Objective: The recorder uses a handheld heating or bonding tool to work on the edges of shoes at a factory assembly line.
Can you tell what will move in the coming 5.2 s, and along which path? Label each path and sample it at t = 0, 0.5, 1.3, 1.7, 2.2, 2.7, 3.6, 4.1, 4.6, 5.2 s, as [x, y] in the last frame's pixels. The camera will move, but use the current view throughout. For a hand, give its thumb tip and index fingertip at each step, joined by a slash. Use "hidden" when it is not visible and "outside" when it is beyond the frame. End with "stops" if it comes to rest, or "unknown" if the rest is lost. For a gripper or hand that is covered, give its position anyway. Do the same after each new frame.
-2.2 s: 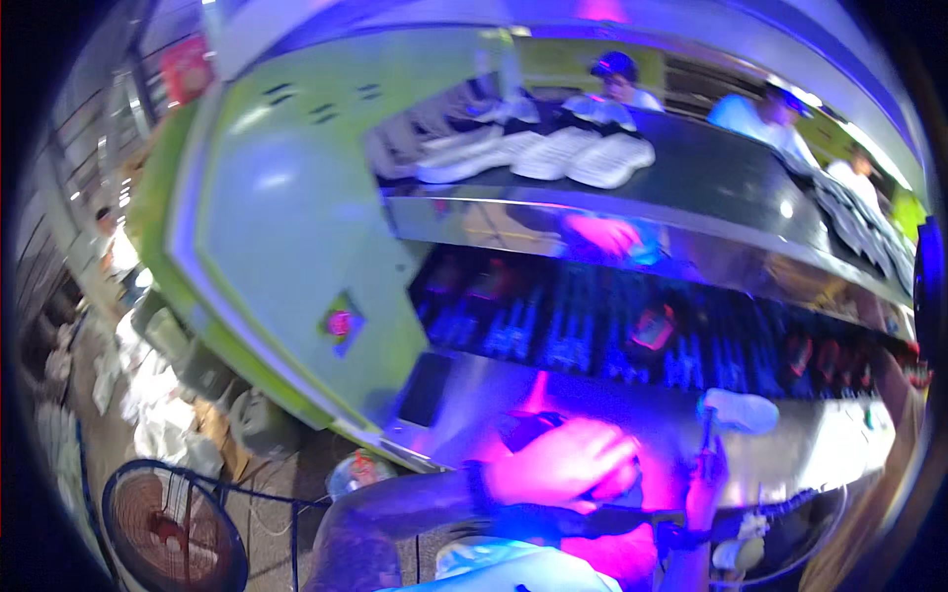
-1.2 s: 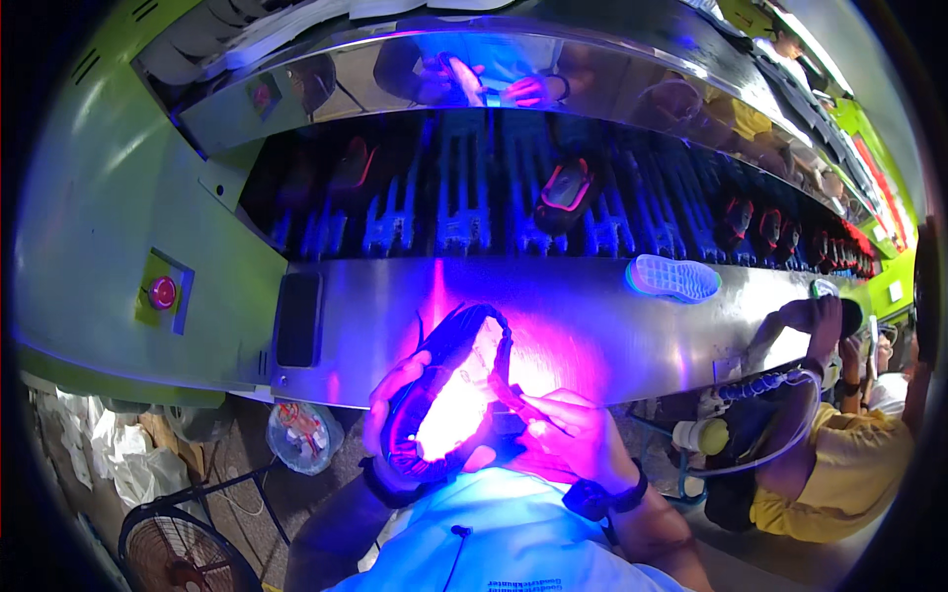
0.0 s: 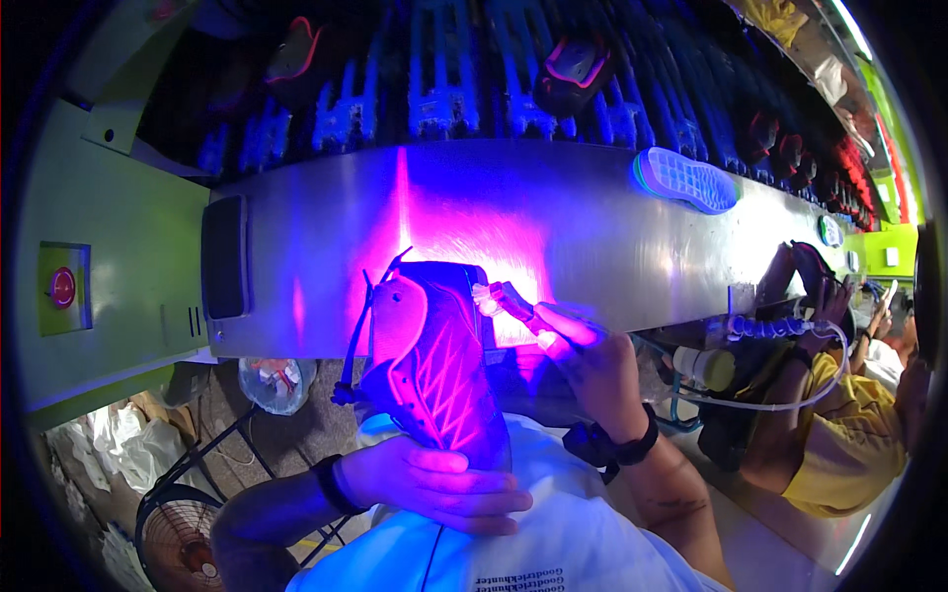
handheld glue brush tool with hose: [521, 311] [513, 342] [548, 409] [585, 428] [637, 395] [626, 303] [521, 280] [518, 324] [515, 353] [485, 370]
black shoe upper with red trim: [432, 370] [425, 367] [428, 354] [441, 349] [473, 333] [437, 259] [430, 355] [401, 336] [408, 353] [370, 334]
left hand: [467, 500]/[512, 517] [474, 470]/[503, 532] [468, 465]/[485, 476] [507, 433]/[513, 425] [590, 380]/[522, 269] [544, 337]/[485, 107] [429, 468]/[392, 307] [402, 428]/[351, 265] [399, 410]/[349, 265] [354, 351]/[319, 249]
right hand: [548, 338]/[542, 308] [528, 377]/[522, 345] [572, 440]/[571, 403] [605, 459]/[611, 422] [657, 429]/[671, 401] [659, 358]/[668, 307] [560, 329]/[559, 274] [534, 369]/[535, 316] [530, 392]/[533, 365] [511, 401]/[508, 364]

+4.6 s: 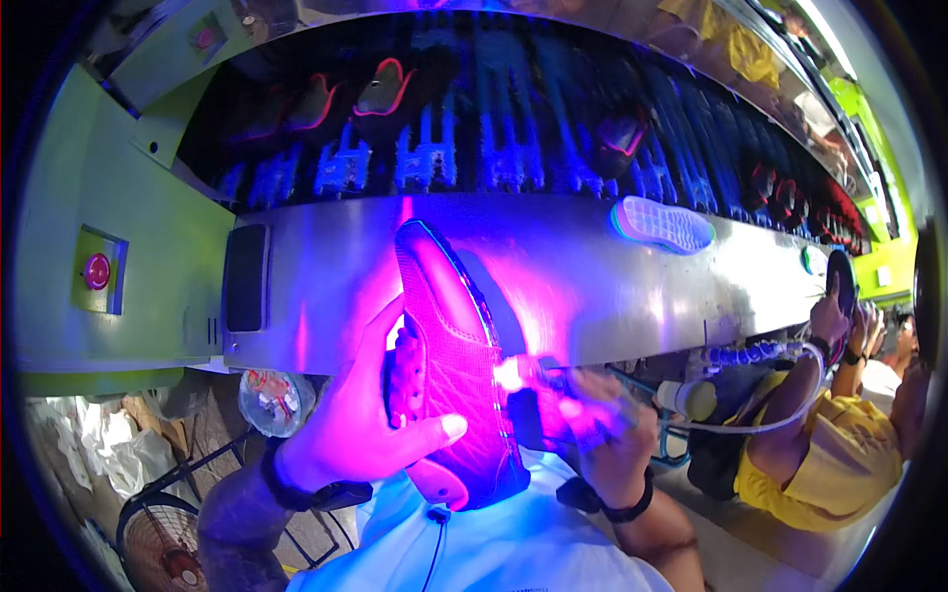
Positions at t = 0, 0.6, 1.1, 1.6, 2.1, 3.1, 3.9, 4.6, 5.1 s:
handheld glue brush tool with hose: [545, 379] [519, 393] [526, 393] [512, 385] [524, 375] [529, 384] [506, 266] [549, 267] [547, 275]
black shoe upper with red trim: [456, 377] [417, 361] [400, 349] [390, 344] [391, 350] [402, 397] [441, 259] [557, 137] [571, 143]
black shoe upper with red trim: [381, 89] [381, 89] [381, 89] [381, 89] [381, 89] [381, 89] [381, 89] [381, 89] [487, 117]
left hand: [449, 427]/[402, 298] [408, 375]/[370, 282] [373, 330]/[356, 274] [362, 327]/[336, 263] [340, 298]/[362, 290] [371, 405]/[422, 402] [412, 304]/[395, 193] [573, 123]/[548, 97] [496, 124]/[483, 84]
right hand: [557, 413]/[562, 388] [541, 420]/[541, 387] [558, 421]/[552, 389] [551, 419]/[541, 382] [575, 399]/[559, 369] [568, 394]/[570, 363] [497, 285]/[502, 248] [554, 293]/[559, 270] [551, 302]/[553, 276]

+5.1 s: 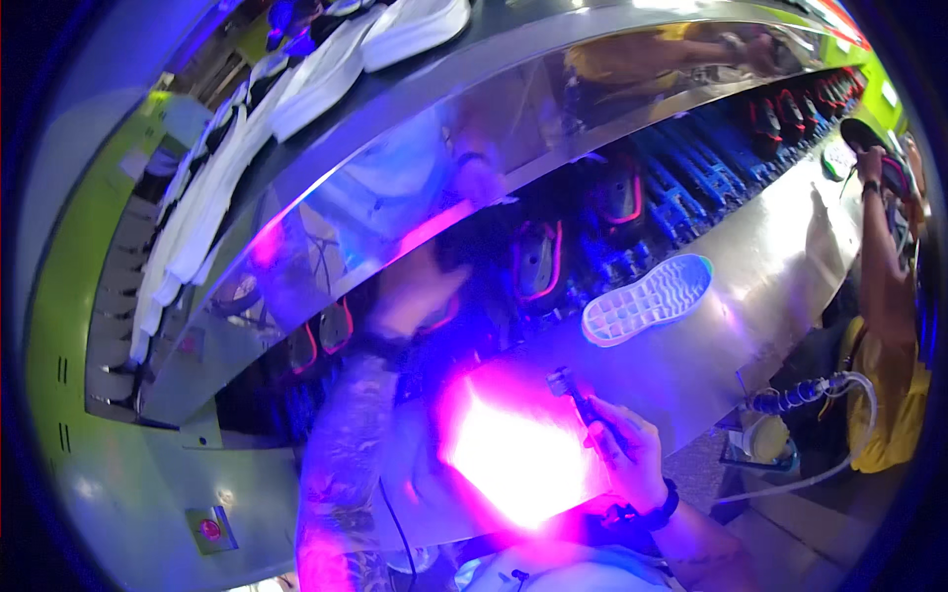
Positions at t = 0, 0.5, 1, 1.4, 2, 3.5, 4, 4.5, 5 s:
handheld glue brush tool with hose: [579, 404] [578, 405] [533, 450] [483, 480] [501, 495] [536, 583] [503, 551] [448, 507] [425, 527]
black shoe upper with red trim: [335, 326] [364, 414] [416, 525] [450, 540] [464, 536] [441, 538] [406, 525] [406, 479] [426, 549]
left hand: [472, 266]/[442, 228] [444, 286]/[416, 244] [452, 565]/[353, 525] outside outside [478, 576]/[437, 565] [460, 558]/[369, 499] [395, 522]/[342, 460] outside/[372, 533]
right hand: [590, 430]/[587, 401] [587, 430]/[587, 401] [544, 471]/[536, 439] [500, 492]/[493, 471] [526, 513]/[509, 494] outside/[542, 579] [539, 565]/[511, 558] [456, 526]/[447, 506] [451, 550]/[434, 530]

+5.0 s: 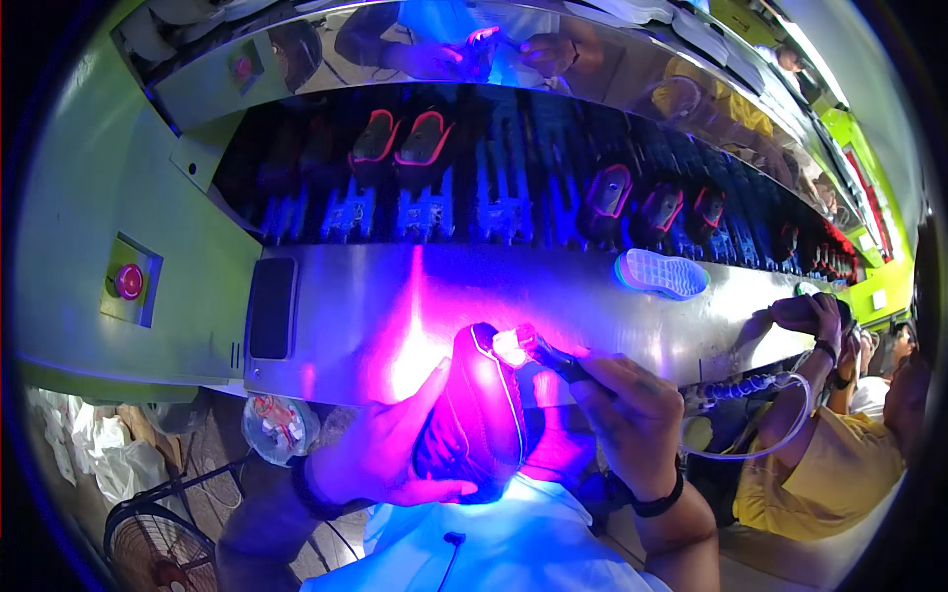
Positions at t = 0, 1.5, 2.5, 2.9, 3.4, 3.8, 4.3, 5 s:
handheld glue brush tool with hose: [551, 358] [522, 426] [542, 390] [547, 405] [525, 381] [572, 306] [577, 314] [567, 317]
black shoe upper with red trim: [474, 411] [430, 390] [430, 395] [432, 428] [431, 432] [483, 204] [570, 192] [570, 192]
black shoe upper with red trim: [373, 138] [373, 138] [373, 138] [373, 138] [373, 138] [373, 138] [373, 138] [408, 145]
left hand: [464, 498]/[445, 364] [416, 390]/[387, 307] [375, 352]/[407, 354] [395, 414]/[461, 440] [355, 400]/[404, 413] [478, 221]/[453, 169] [580, 160]/[569, 157] [496, 154]/[493, 160]
right hand: [572, 392]/[574, 357] [539, 453]/[539, 423] [587, 405]/[581, 378] [588, 413]/[588, 386] [533, 402]/[532, 374] [570, 332]/[574, 313] [581, 335]/[585, 318] [572, 335]/[574, 320]

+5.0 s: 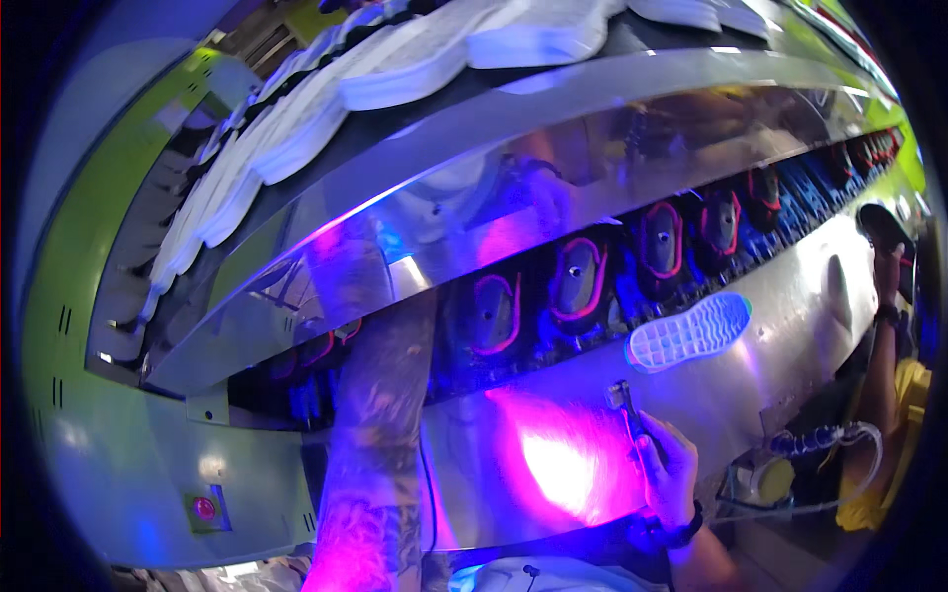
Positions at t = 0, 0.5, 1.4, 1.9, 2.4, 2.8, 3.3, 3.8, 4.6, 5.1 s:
handheld glue brush tool with hose: [630, 417] [638, 410] [507, 490] [435, 491] [499, 495] [502, 494] [514, 536] [513, 555] outside [499, 539]
black shoe upper with red trim: [399, 301] [405, 323] [470, 539] [415, 540] [462, 540] [467, 536] [468, 533] [458, 536] [428, 553] [383, 516]
left hand: [500, 243]/[504, 245] [440, 339]/[400, 302] outside outside outside outside outside outside [490, 582]/[444, 558] [434, 542]/[353, 459]
right hand: [638, 440]/[640, 415] [644, 438]/[641, 412] [525, 503]/[517, 484] [457, 506]/[445, 486] [518, 514]/[515, 492] [516, 511]/[515, 489] [527, 559]/[521, 537] [531, 575]/[525, 552] outside [522, 552]/[501, 546]

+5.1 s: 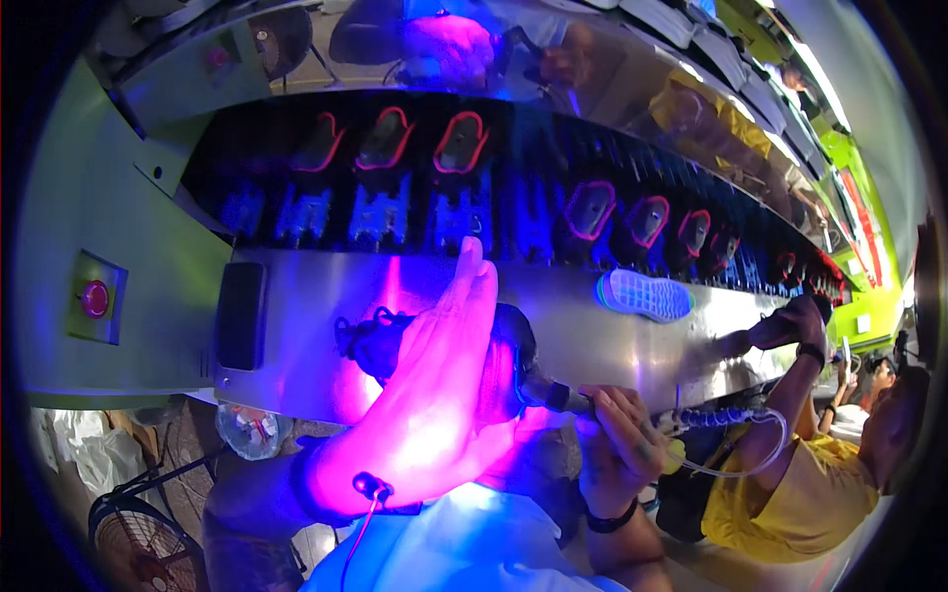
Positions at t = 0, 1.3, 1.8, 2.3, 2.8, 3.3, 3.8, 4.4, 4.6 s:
handheld glue brush tool with hose: [566, 398] [486, 444] [478, 441] [483, 456] [509, 441] [514, 452] [491, 443] [567, 337] [561, 329]
black shoe upper with red trim: [437, 355] [395, 431] [394, 433] [378, 406] [393, 420] [406, 444] [388, 441] [526, 197] [520, 194]
left hand: [476, 404]/[453, 258] [394, 481]/[359, 352] [384, 464]/[359, 352] [351, 390]/[333, 324] [338, 367]/[367, 362] [346, 400]/[387, 411] [348, 446]/[405, 474] [537, 209]/[524, 136] [558, 197]/[539, 152]
right hand: [578, 419]/[585, 398] [497, 474]/[501, 445] [489, 472]/[495, 440] [507, 483]/[509, 454] [553, 461]/[549, 438] [557, 453]/[557, 443] [509, 450]/[515, 427] [567, 361]/[570, 343] [561, 353]/[566, 335]

